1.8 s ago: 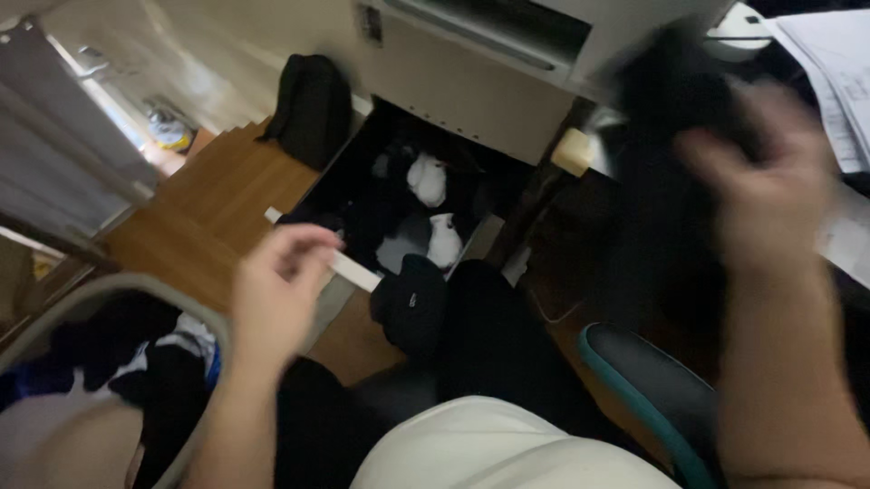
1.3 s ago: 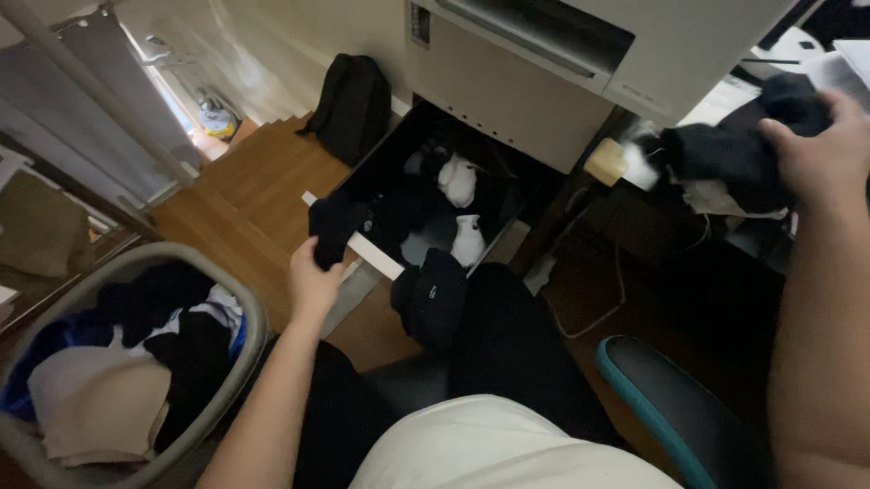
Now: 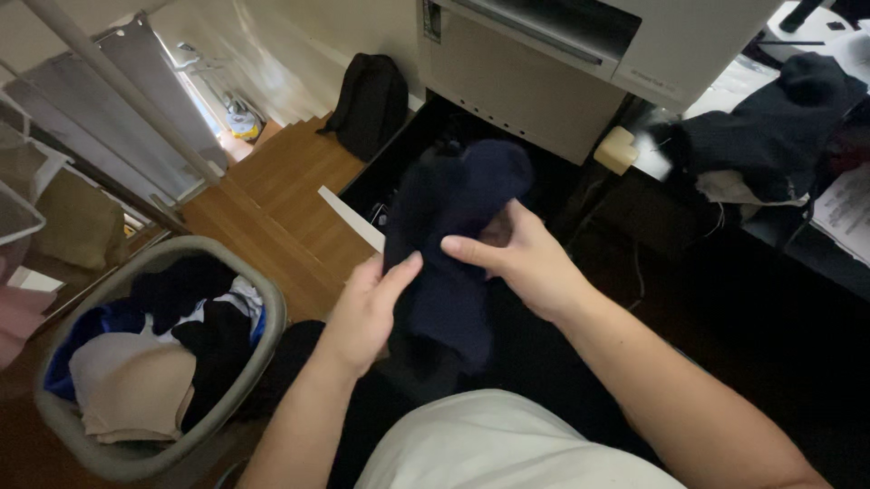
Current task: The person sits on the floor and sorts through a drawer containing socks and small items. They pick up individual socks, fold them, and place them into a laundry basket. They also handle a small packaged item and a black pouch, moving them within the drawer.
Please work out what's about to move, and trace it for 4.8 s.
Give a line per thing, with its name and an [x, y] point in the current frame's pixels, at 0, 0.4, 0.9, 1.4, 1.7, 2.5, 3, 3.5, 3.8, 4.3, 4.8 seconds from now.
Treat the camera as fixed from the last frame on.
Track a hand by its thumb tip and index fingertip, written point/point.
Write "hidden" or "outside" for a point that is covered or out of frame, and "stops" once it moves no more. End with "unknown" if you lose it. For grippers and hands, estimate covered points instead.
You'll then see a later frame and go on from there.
plain black sock: [411, 258] [423, 282] [367, 268] [430, 326] [495, 355] [288, 231] [330, 252] [344, 262] [356, 269] [362, 269] [366, 271]
navy sock: [469, 244] [532, 216] [550, 289] [494, 272] [463, 263] [367, 236] [360, 240] stops
black sock with small logo: [443, 287] [443, 287] [443, 287] [443, 287] [443, 287] [443, 287] [443, 287] [449, 286] [465, 268] [479, 254] [529, 218]
left hand: [411, 259]/[434, 247] [391, 249]/[438, 258] [369, 249]/[397, 224] [470, 324]/[446, 362] [511, 350]/[524, 365] [251, 203]/[321, 196] [328, 230]/[349, 206] [345, 242]/[365, 225] [356, 247]/[374, 233] [364, 249]/[382, 234] [364, 248]/[387, 238]
right hand: [454, 241]/[462, 209] [557, 168]/[553, 150] [522, 224]/[523, 153] [465, 262]/[441, 241] [491, 235]/[472, 222] [403, 213]/[403, 194] [437, 253]/[441, 239] [466, 261]/[469, 249] [486, 235]/[490, 226] [503, 212]/[503, 197] [535, 196]/[539, 185]

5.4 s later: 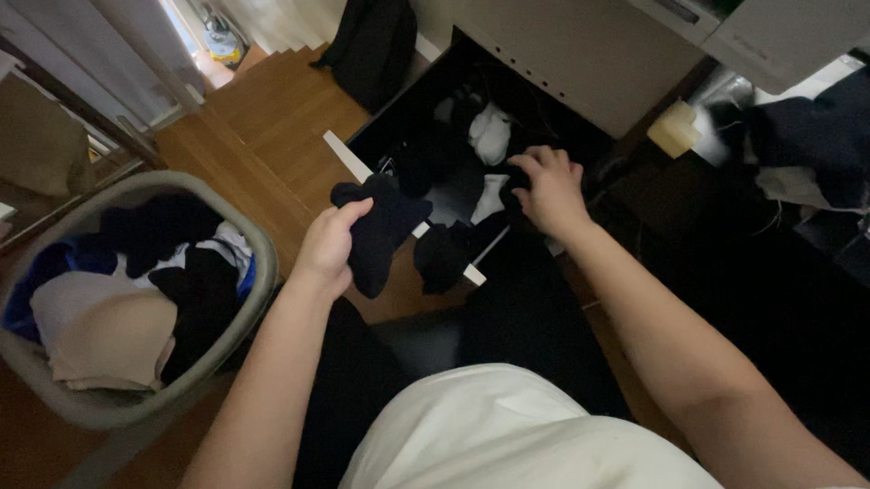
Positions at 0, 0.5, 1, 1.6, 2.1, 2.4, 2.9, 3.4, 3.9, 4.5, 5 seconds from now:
plain black sock: [372, 238] [366, 233] [372, 236] [387, 242] [427, 260] [424, 273] [382, 246] [385, 250] [387, 250] [387, 232] [403, 255]
black sock with white lettering: hidden [465, 242] [459, 172] [487, 183] [487, 231] [466, 240] [430, 224] [532, 261] [530, 243] [510, 226] [515, 225]
left hand: [364, 199]/[381, 205] [355, 197]/[370, 201] [358, 199]/[376, 203] [379, 209]/[398, 212] [428, 210]/[454, 201] [438, 223]/[440, 198] [373, 190]/[388, 181] [410, 243]/[412, 236] [392, 210]/[405, 217] [395, 205]/[405, 206] [404, 229]/[396, 222]
right hand: [520, 193]/[514, 161] [477, 243]/[474, 231] [482, 141]/[476, 148] [503, 178]/[507, 156] [511, 233]/[510, 246] [493, 217]/[484, 188] [465, 236]/[454, 232] [534, 249]/[529, 241] [538, 225]/[540, 225] [508, 226]/[517, 229] [525, 226]/[539, 215]

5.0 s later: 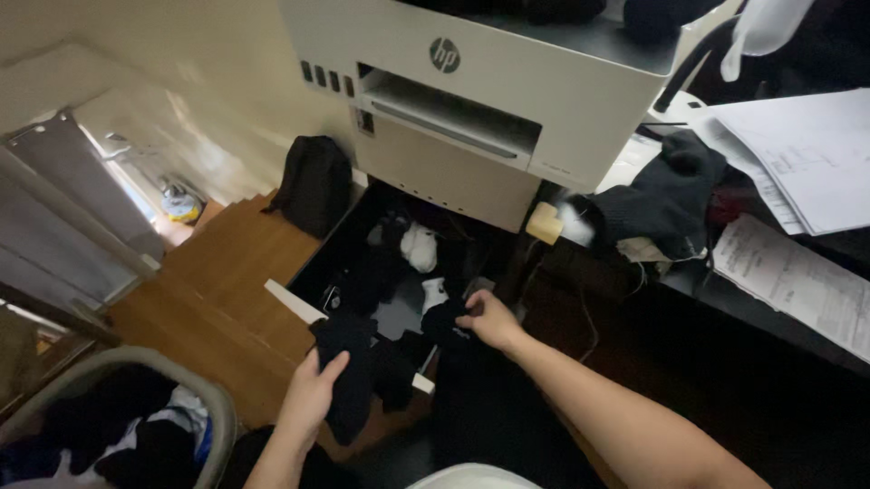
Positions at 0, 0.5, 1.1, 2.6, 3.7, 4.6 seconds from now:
plain black sock: [348, 380] [400, 360] hidden hidden hidden [383, 389]
black sock with white lettering: [450, 325] [445, 328] [446, 342] stops
rolled black socks with pale stripe: [666, 14] [666, 14] [618, 25] outside [667, 57] [590, 182]
bundled black socks: outside outside outside outside [444, 13] [395, 83]
left hand: [343, 356]/[338, 350] [396, 366]/[380, 336] [399, 50]/[396, 43] [378, 16]/outside [415, 51]/[418, 9] [371, 54]/[369, 39]
right hand: [460, 323]/[471, 310] [450, 303]/[453, 293] [643, 47]/outside outside [682, 107]/[672, 56] [617, 176]/[599, 182]

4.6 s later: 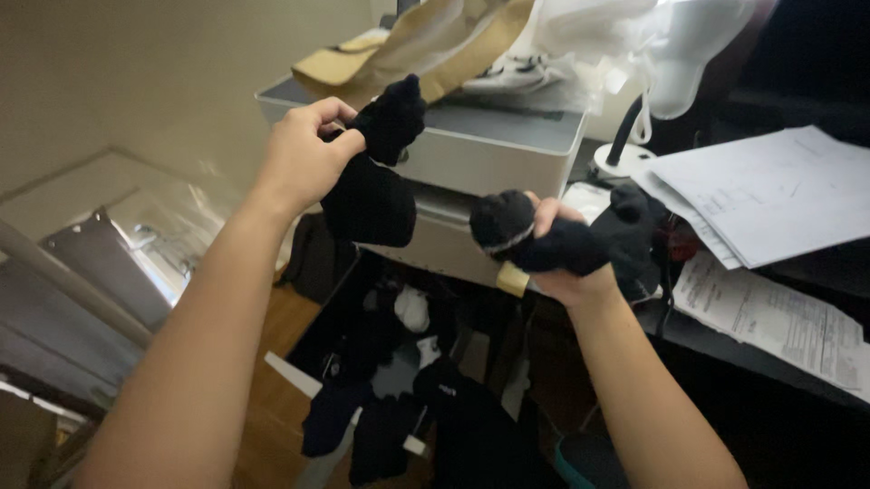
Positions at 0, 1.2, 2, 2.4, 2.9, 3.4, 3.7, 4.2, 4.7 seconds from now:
rolled black socks with pale stripe: [533, 234] [458, 294] [463, 302] [443, 310] [423, 322] [427, 330] [415, 337] [382, 331] [410, 346]
bundled black socks: [377, 163] [380, 328] [392, 343] hidden hidden hidden hidden hidden hidden
left hand: [358, 142]/[357, 130] [404, 337]/[384, 324] [392, 347]/[391, 335] [419, 321]/[414, 295] [402, 347]/[388, 321] [395, 341]/[401, 336] [420, 342]/[419, 341] [388, 333]/[368, 337] [413, 350]/[393, 343]
right hand: [557, 227]/[544, 232] [460, 309]/[460, 291] [459, 311]/[460, 293] [448, 317]/[440, 303] [438, 314]/[426, 312] [437, 329]/[432, 327] [429, 350]/[428, 331] [424, 321]/[422, 312] [446, 357]/[442, 352]

